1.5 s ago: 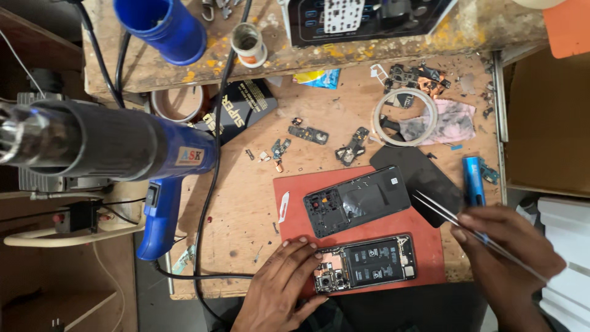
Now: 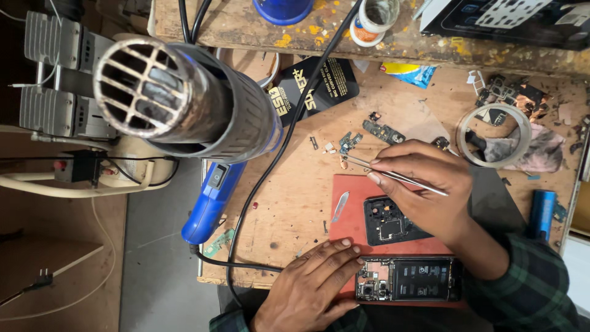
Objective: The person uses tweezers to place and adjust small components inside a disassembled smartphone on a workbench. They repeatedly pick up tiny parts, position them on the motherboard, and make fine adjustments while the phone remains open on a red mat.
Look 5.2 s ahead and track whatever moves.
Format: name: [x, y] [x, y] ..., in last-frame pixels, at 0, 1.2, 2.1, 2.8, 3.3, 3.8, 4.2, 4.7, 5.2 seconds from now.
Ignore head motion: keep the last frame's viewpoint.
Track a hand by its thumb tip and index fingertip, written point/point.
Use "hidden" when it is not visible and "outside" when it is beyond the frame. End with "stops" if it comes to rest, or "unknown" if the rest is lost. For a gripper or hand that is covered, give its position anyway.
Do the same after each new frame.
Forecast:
metal tweezers: [395, 175] [397, 163] [369, 174] [466, 274] [378, 288] [487, 256] [390, 248] [399, 247] [388, 272]
tiny dark phone component: [313, 143] [313, 143] [317, 143] hidden hidden hidden hidden hidden [330, 265]
left hand: [353, 307]/[358, 261] [353, 301]/[357, 258] [344, 280]/[340, 249] [329, 234]/[334, 228] [342, 278]/[347, 276] [336, 301]/[347, 299] [327, 270]/[329, 271] [321, 264]/[323, 257] [326, 270]/[335, 268]
right hand: [376, 173]/[376, 161] [379, 162]/[381, 152] [355, 170]/[356, 163] [390, 259]/[382, 246] [369, 277]/[370, 269] [439, 219]/[442, 218] [370, 251]/[369, 253] [368, 255]/[365, 253] [358, 269]/[359, 261]

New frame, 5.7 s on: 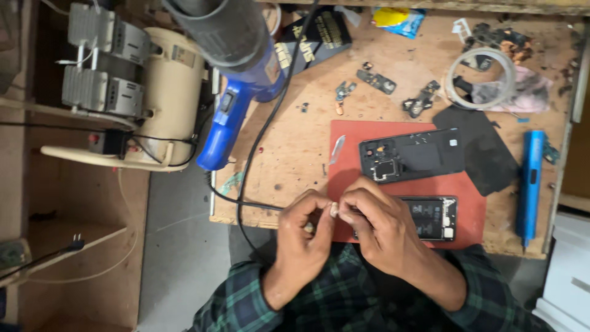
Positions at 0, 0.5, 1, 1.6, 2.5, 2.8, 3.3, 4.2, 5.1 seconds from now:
metal tweezers: [355, 213] [379, 219] [415, 217] [398, 285] [464, 266] [503, 271] [470, 267] [434, 297] [334, 165]
tiny dark phone component: [347, 210] [361, 216] [374, 222] [380, 276] [367, 272] [360, 264] [363, 261] hidden hidden
left hand: [328, 205]/[330, 209] [320, 202]/[314, 199] [364, 229]/[368, 218] [375, 279]/[372, 271] [363, 269]/[361, 272] [355, 260]/[357, 262] [355, 259]/[355, 256] [352, 258]/[351, 257] [271, 245]/[267, 244]
right hand: [345, 212]/[347, 211] [360, 216]/[360, 211] [388, 225]/[383, 217] [382, 276]/[384, 266] [439, 250]/[437, 257] [501, 255]/[461, 242] [446, 266]/[449, 259] [413, 275]/[411, 261] [347, 162]/[340, 156]

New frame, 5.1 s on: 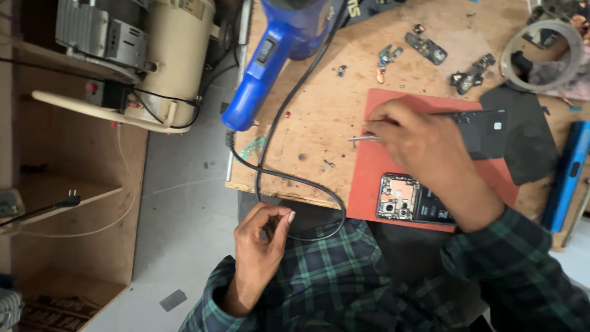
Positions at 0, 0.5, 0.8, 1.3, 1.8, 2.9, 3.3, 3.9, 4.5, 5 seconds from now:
metal tweezers: [367, 138] [362, 131] [359, 137] [359, 137] [349, 153] [302, 224] [292, 226] [294, 233] [333, 220] [356, 167]
silver scalpel blade: hidden hidden hidden hidden hidden [295, 197] [295, 198] [297, 201] [317, 201] [342, 155]
left hand: [290, 215]/[286, 214] [289, 216]/[285, 213] [280, 213]/[276, 211] [280, 205]/[279, 204] [282, 197]/[283, 197] [287, 200]/[289, 198] [288, 200]/[291, 199] [290, 199]/[293, 199] [279, 206]/[283, 207] [300, 207]/[296, 188]
right hand: [382, 136]/[375, 129] [391, 132]/[384, 128] [390, 131]/[377, 128] [387, 139]/[381, 132] [377, 148]/[362, 142] [305, 212]/[300, 202] [303, 216]/[297, 205] [310, 221]/[305, 207] [326, 208]/[321, 193] [357, 166]/[356, 153]

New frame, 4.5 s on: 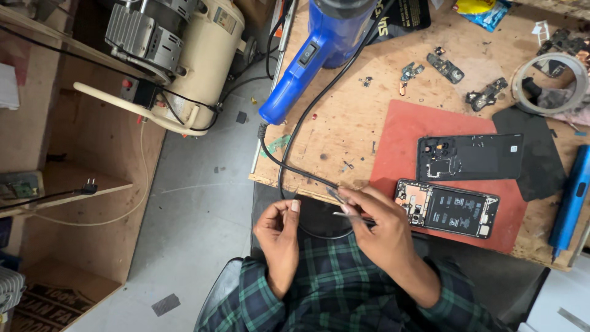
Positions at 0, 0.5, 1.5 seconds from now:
metal tweezers: [352, 217] [377, 167] [396, 153]
silver scalpel blade: [337, 196] [365, 154] [362, 147]
left hand: [297, 203]/[300, 204] [319, 203]/[317, 184] [293, 207]/[286, 210]
right hand: [345, 205]/[342, 189] [377, 166]/[378, 154] [462, 141]/[474, 118]

